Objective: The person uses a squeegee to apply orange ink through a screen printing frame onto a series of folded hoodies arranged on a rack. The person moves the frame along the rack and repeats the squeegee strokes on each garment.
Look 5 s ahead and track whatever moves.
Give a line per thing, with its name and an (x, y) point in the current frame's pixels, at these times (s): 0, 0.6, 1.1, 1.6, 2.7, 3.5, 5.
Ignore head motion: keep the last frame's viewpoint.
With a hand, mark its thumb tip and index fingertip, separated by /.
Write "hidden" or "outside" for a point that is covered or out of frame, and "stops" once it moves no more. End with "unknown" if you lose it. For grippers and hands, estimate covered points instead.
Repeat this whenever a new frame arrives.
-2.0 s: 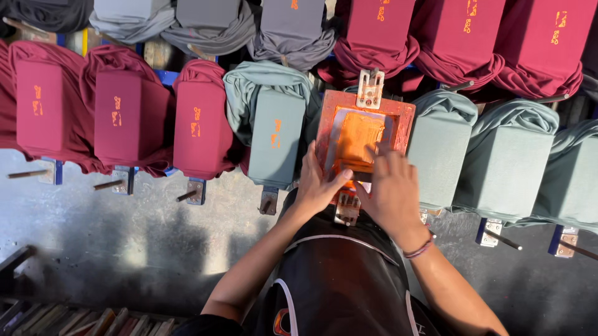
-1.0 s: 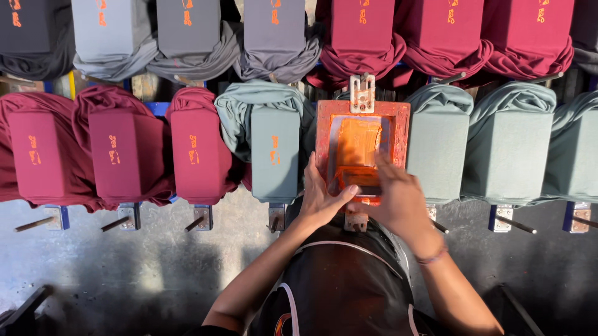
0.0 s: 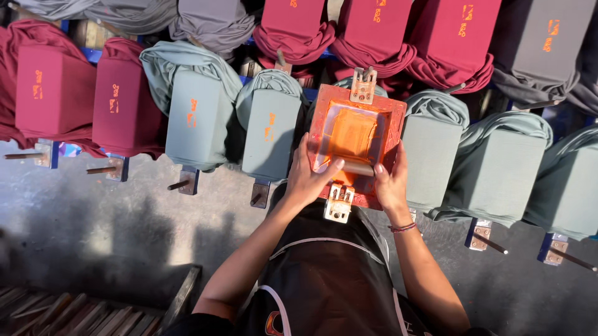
red screen printing frame: (355, 146) (349, 143) (352, 144) (351, 144) (450, 163) (449, 164) (443, 163)
small wooden squeegee: (353, 167) (353, 154) (360, 127) (346, 170) (455, 176) (437, 158) (446, 140)
left hand: (343, 163)/(306, 135) (336, 164)/(303, 134) (335, 165)/(305, 135) (339, 172)/(304, 137) (469, 175)/(401, 150) (441, 184)/(391, 153) (419, 174)/(389, 153)
right hand: (377, 166)/(401, 142) (364, 166)/(355, 157) (371, 140)/(361, 130) (358, 179)/(405, 150) (481, 165)/(492, 150) (441, 168)/(436, 164) (444, 154)/(442, 145)

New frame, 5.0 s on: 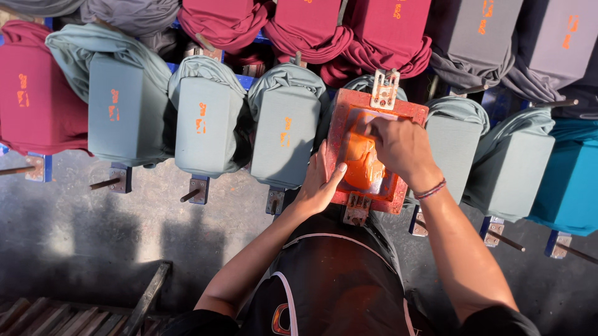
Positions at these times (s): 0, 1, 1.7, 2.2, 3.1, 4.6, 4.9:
red screen printing frame: (372, 151) (373, 149) (374, 149) (377, 152) (468, 167) (472, 163) (464, 167)
small wooden squeegee: (378, 127) (381, 130) (365, 173) (373, 178) (464, 193) (469, 193) (460, 195)
left hand: (345, 163)/(324, 141) (346, 162)/(324, 140) (367, 182)/(324, 140) (368, 184)/(328, 143) (484, 194)/(416, 155) (470, 198)/(410, 155) (468, 197)/(408, 154)
right hand: (376, 141)/(376, 132) (392, 142)/(378, 127) (382, 191)/(361, 170) (398, 186)/(428, 145) (489, 195)/(504, 157) (450, 216)/(490, 157) (487, 198)/(503, 161)

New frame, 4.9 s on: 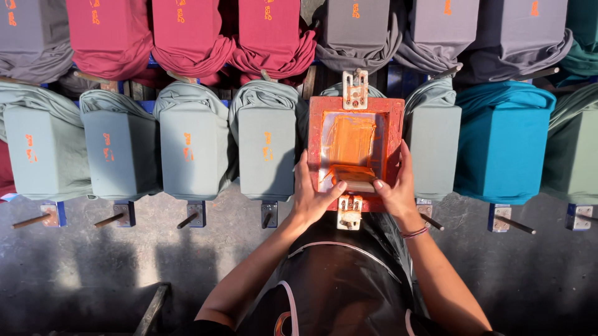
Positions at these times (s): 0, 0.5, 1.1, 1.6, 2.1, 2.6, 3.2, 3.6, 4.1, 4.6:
red screen printing frame: (353, 153) (447, 157) (453, 151) (461, 153) (456, 152) (457, 150) (486, 160) (538, 154) (545, 158) (558, 154)
small wooden squeegee: (354, 182) (456, 171) (456, 177) (454, 180) (450, 160) (445, 177) (485, 193) (540, 167) (547, 182) (538, 175)
left hand: (345, 184)/(303, 150) (464, 173)/(393, 150) (466, 177)/(401, 147) (464, 180)/(396, 150) (449, 180)/(395, 152) (461, 186)/(396, 150) (504, 197)/(422, 152) (580, 167)/(487, 148) (576, 187)/(490, 158) (567, 186)/(484, 156)
right hand: (377, 182)/(404, 140) (483, 160)/(490, 146) (477, 171)/(492, 137) (446, 197)/(461, 148) (458, 170)/(448, 163) (446, 197)/(459, 149) (520, 199)/(532, 148) (563, 158)/(570, 139) (569, 180)/(582, 140) (544, 181)/(533, 165)

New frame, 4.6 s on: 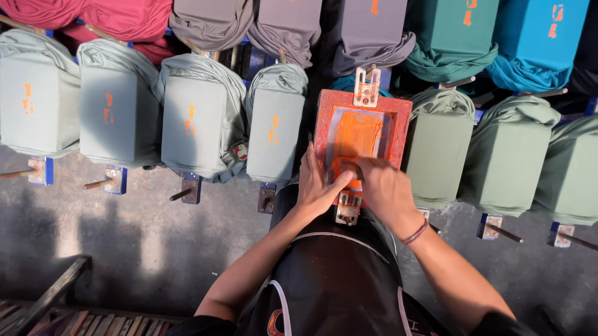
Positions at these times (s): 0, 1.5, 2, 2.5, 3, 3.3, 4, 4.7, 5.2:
red screen printing frame: (360, 146) (415, 166) (454, 155) (460, 158) (460, 160) (461, 160) (501, 174) (543, 173) (561, 174)
small wooden squeegee: (358, 168) (413, 190) (454, 173) (456, 182) (453, 163) (446, 185) (497, 203) (539, 200) (547, 154)
left hand: (352, 175)/(309, 143) (417, 190)/(360, 151) (468, 173)/(404, 149) (457, 183)/(400, 154) (451, 186)/(399, 155) (458, 196)/(399, 153) (515, 210)/(442, 164) (564, 204)/(492, 169) (562, 203)/(491, 167)
right hand: (362, 175)/(355, 158) (445, 191)/(467, 163) (477, 168)/(493, 142) (449, 204)/(461, 160) (466, 170)/(454, 171) (462, 197)/(447, 184) (526, 206)/(545, 170) (558, 200)/(574, 163) (558, 162)/(542, 156)

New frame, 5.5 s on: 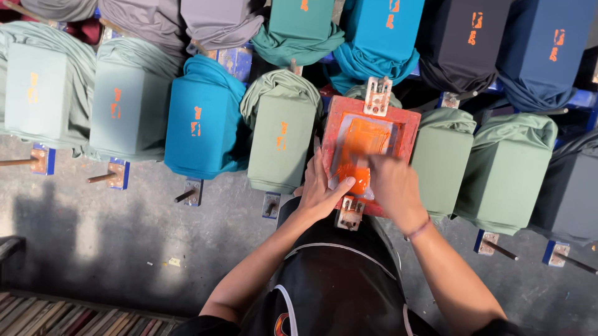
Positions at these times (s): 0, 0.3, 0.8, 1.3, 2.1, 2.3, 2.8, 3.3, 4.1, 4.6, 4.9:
red screen printing frame: (367, 155) (367, 155) (368, 156) (449, 174) (458, 173) (462, 171) (457, 172) (458, 171) (530, 199) (550, 194) (542, 189)
small wooden squeegee: (368, 161) (361, 179) (364, 183) (454, 188) (457, 202) (461, 199) (456, 190) (449, 192) (532, 216) (548, 217) (537, 208)
left hand: (353, 181)/(317, 149) (361, 193)/(318, 148) (356, 185)/(317, 147) (471, 188)/(405, 160) (465, 207)/(405, 166) (457, 202)/(402, 165) (447, 200)/(399, 166) (458, 206)/(401, 161) (556, 222)/(479, 177) (571, 225)/(496, 185) (553, 214)/(489, 177)
right hand: (372, 168)/(366, 165) (371, 191)/(361, 177) (382, 186)/(416, 149) (476, 181)/(489, 166) (475, 203)/(496, 164) (460, 211)/(506, 161) (463, 194)/(450, 187) (461, 203)/(446, 189) (557, 214)/(570, 190) (569, 218)/(584, 179) (561, 210)/(576, 176)

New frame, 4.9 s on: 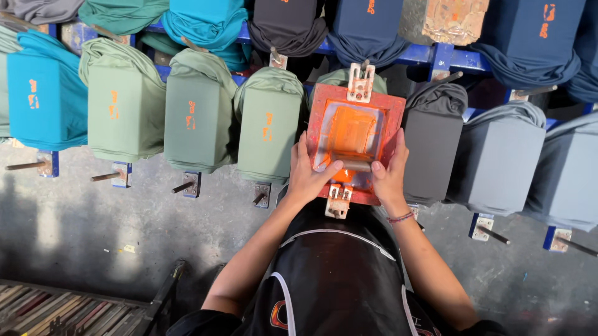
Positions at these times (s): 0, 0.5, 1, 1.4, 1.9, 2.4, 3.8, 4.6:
red screen printing frame: (353, 144) (350, 143) (350, 141) (348, 141) (397, 158) (443, 157) (445, 156) (526, 178)
small wooden squeegee: (350, 163) (360, 121) (353, 135) (345, 169) (393, 183) (442, 179) (432, 181) (530, 191)
left hand: (342, 164)/(304, 134) (338, 171)/(302, 135) (334, 169)/(301, 134) (338, 173)/(301, 132) (385, 179)/(342, 139) (447, 180)/(392, 147) (443, 191)/(389, 146) (562, 194)/(481, 157)
right hand: (374, 164)/(404, 131) (364, 131)/(358, 125) (357, 144)/(348, 137) (332, 185)/(390, 118) (421, 182)/(454, 159) (463, 173)/(487, 144) (438, 199)/(437, 171) (550, 188)/(561, 176)

